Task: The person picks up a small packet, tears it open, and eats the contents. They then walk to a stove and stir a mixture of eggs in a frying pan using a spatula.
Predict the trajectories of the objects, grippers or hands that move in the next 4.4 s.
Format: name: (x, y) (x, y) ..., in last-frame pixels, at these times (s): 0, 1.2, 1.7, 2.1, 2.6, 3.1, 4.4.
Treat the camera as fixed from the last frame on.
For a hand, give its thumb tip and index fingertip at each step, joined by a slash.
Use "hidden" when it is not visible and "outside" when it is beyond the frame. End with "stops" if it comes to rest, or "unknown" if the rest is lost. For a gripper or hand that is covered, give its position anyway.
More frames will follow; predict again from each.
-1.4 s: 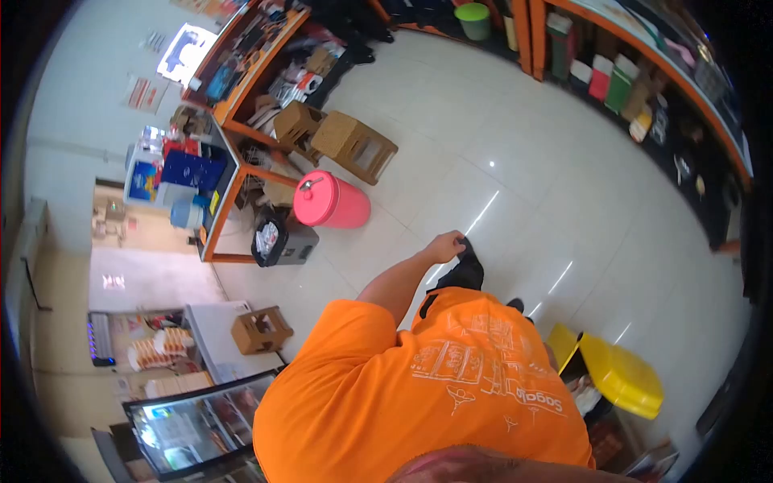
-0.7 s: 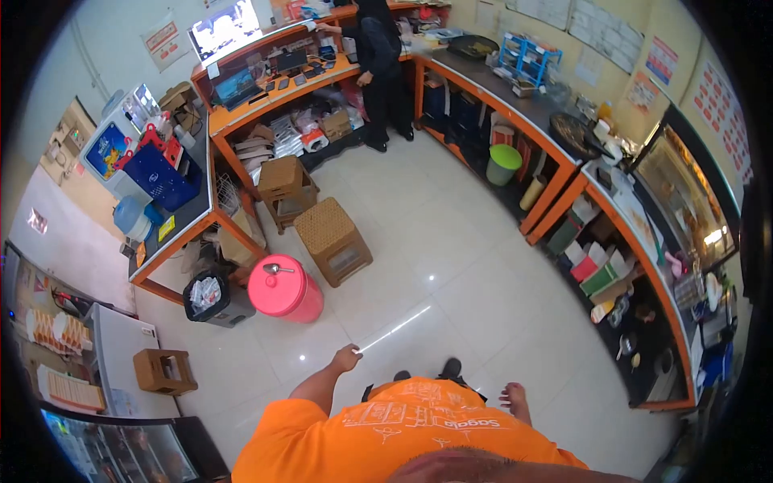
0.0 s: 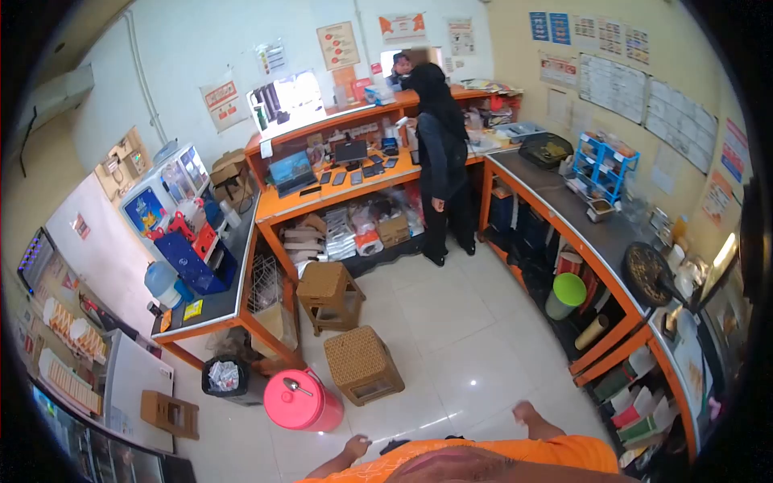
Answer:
left hand: (373, 441)/(367, 437) (370, 312)/(368, 313) (348, 275)/(347, 278) (331, 258)/(329, 263) (308, 192)/(307, 192) (320, 180)/(318, 178) (330, 186)/(322, 183)
right hand: (513, 417)/(515, 420) (445, 291)/(448, 295) (414, 213)/(414, 212) (393, 207)/(395, 210) (402, 205)/(405, 209) (393, 194)/(397, 198) (393, 200)/(396, 204)

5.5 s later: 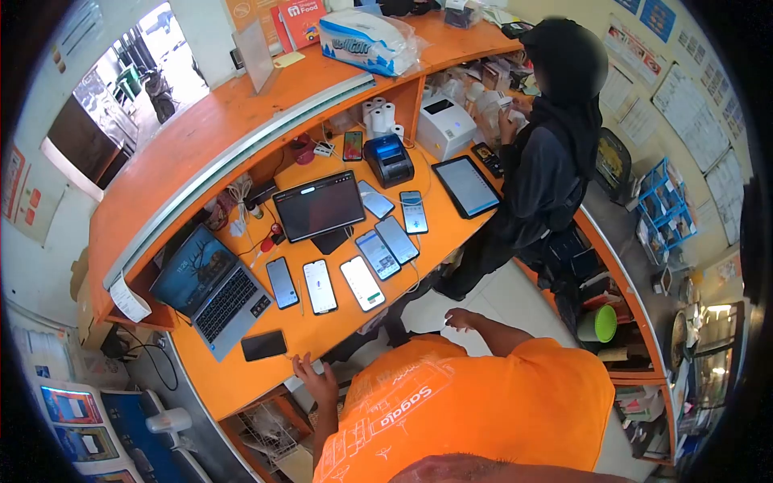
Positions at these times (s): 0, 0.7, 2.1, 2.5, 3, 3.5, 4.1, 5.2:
left hand: (325, 365)/(308, 354) (356, 430)/(348, 429) (488, 468)/(485, 471) (549, 438)/(548, 438) (594, 452)/(594, 453) outside unknown
right hand: (446, 326)/(445, 319) (452, 341)/(450, 335) outside unknown

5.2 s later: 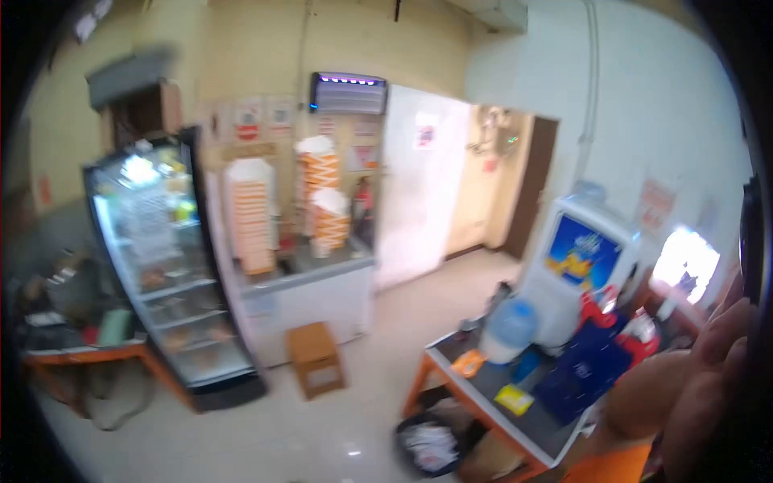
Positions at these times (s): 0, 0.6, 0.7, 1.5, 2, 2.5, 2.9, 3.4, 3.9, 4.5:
orange snack packet: (469, 362) (469, 362) (469, 362) (469, 362) (474, 355) (476, 349) (464, 339) (466, 361) stops
left hand: (219, 447)/(210, 427) (273, 286)/(277, 276) (285, 273)/(289, 265) (437, 260)/(441, 255) (459, 271)/(466, 267) (458, 307)/(466, 307) (457, 327)/(461, 331) (459, 349)/(459, 351) (452, 351)/(453, 352) (448, 347)/(451, 347)
right hand: (670, 349)/(679, 318) (602, 353)/(619, 328) (610, 342)/(626, 316) (489, 348)/(502, 347) (461, 357)/(486, 355) (465, 346)/(487, 351) (454, 341)/(479, 336) (457, 353)/(460, 358) (450, 353)/(455, 359) (445, 351)/(453, 358)

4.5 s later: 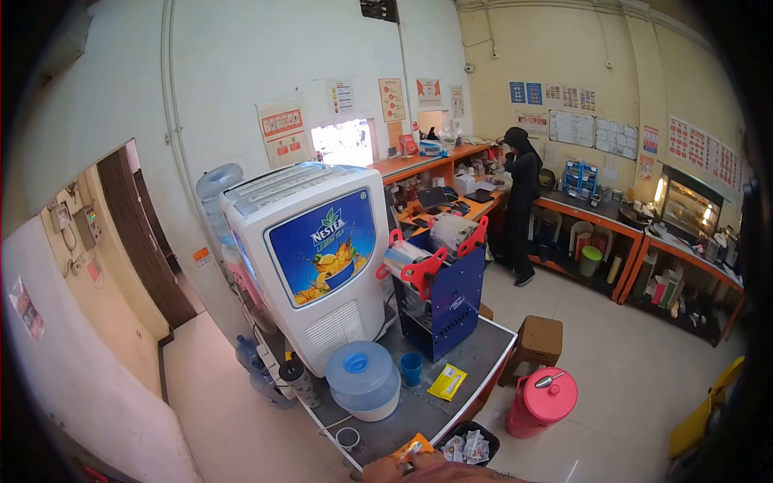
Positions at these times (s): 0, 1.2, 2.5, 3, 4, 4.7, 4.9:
left hand: (406, 467)/(398, 463) (401, 463)/(400, 460) (401, 460)/(395, 458) (398, 459)/(393, 458) (401, 457)/(394, 458) (401, 450)/(395, 453) (399, 450)/(395, 453)
right hand: (407, 469)/(411, 459) (415, 457)/(422, 453) (419, 454)/(425, 450) (427, 452)/(433, 446) (432, 447)/(438, 444) (412, 449)/(405, 439) (411, 453)/(406, 440)

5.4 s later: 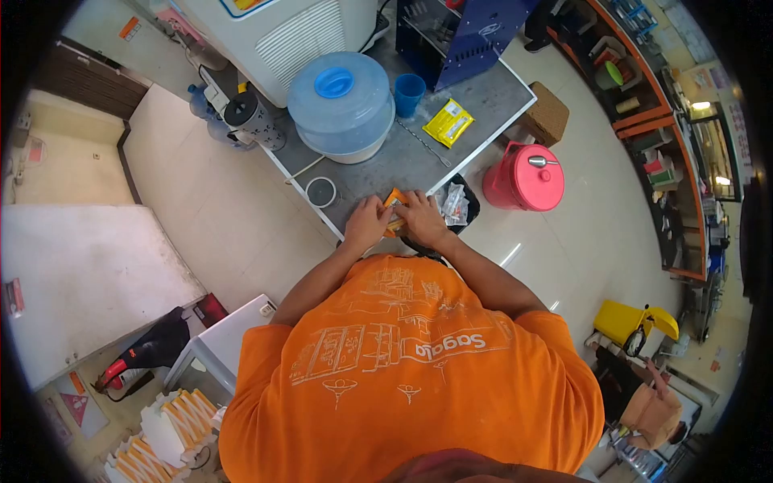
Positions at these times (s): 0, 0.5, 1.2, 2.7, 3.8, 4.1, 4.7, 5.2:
orange snack packet: (394, 210) (421, 226) (467, 229) (444, 227) hidden hidden hidden hidden
yellow wafer snack: hidden (424, 236) (546, 250) (472, 389) (549, 399) (566, 394) (557, 449) (582, 476)
left hand: (389, 208)/(380, 209) (413, 229)/(406, 227) (465, 224)/(455, 227) (452, 229)/(453, 211) (531, 351)/(532, 344) (545, 340)/(543, 335) (572, 382)/(572, 378) (585, 474)/(581, 474)
right hand: (407, 226)/(401, 211) (436, 236)/(429, 220) (538, 255)/(544, 251) (468, 388)/(472, 392) (545, 399)/(544, 401) (562, 395)/(560, 397) (557, 447)/(554, 449) (583, 476)/(583, 476)

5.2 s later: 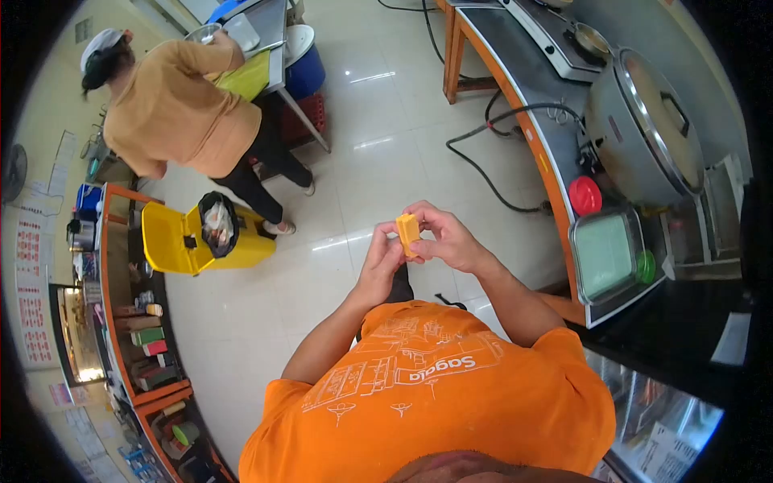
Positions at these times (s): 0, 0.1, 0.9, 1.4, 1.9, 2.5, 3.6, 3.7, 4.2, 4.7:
yellow wafer snack: (408, 234) (405, 189) outside outside outside (337, 17) outside outside outside outside
left hand: (398, 243)/(406, 225) (392, 195)/(411, 188) outside outside outside (336, 15)/(335, 21) outside outside outside outside
right hand: (412, 247)/(407, 229) (405, 198)/(402, 183) (456, 2)/(454, 2) outside outside outside outside outside outside outside

